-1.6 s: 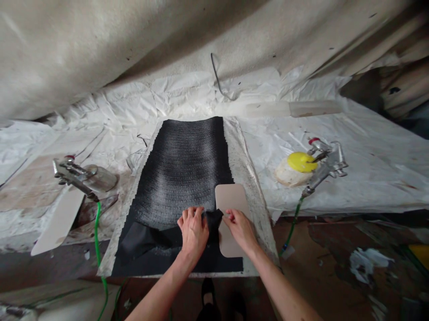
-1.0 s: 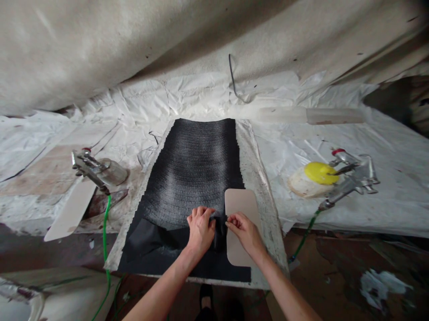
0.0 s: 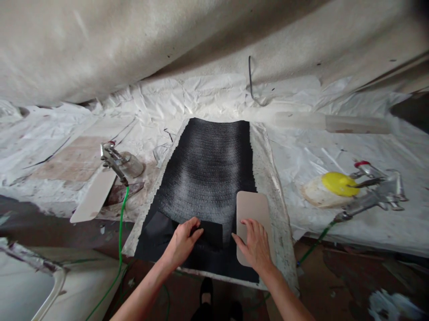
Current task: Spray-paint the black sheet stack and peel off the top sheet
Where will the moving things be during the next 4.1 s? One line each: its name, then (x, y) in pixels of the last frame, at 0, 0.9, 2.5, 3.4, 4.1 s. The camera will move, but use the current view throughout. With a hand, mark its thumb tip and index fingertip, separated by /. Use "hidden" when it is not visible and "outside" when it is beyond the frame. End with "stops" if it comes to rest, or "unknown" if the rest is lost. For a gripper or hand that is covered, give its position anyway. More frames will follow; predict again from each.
black sheet strip: (173, 233) (148, 230) hidden hidden hidden
left hand: (202, 228)/(197, 233) (128, 217)/(123, 220) unknown

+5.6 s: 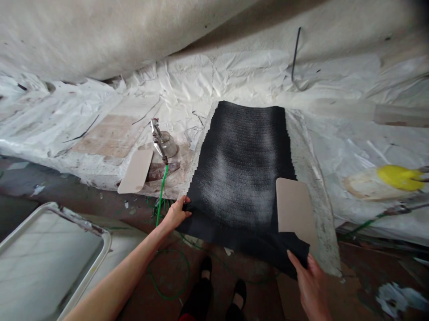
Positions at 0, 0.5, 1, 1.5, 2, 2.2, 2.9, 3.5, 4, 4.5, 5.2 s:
black sheet strip: (240, 238) (242, 238) (244, 237) (235, 234) (233, 233) (233, 235) (235, 237) stops
beige rounded rectangular board: (296, 214) (296, 214) (296, 214) (296, 214) (296, 214) (296, 214) (296, 214) (296, 214) (302, 209) (321, 213) hidden
left hand: (189, 214)/(189, 203) (189, 208)/(188, 198) (193, 211)/(193, 202) (241, 252)/(252, 243) (248, 252)/(260, 241) (253, 252)/(263, 242) (267, 254)/(277, 243) (272, 252)/(282, 242) (272, 252)/(283, 242) (274, 252)/(284, 242) (278, 252)/(289, 242)

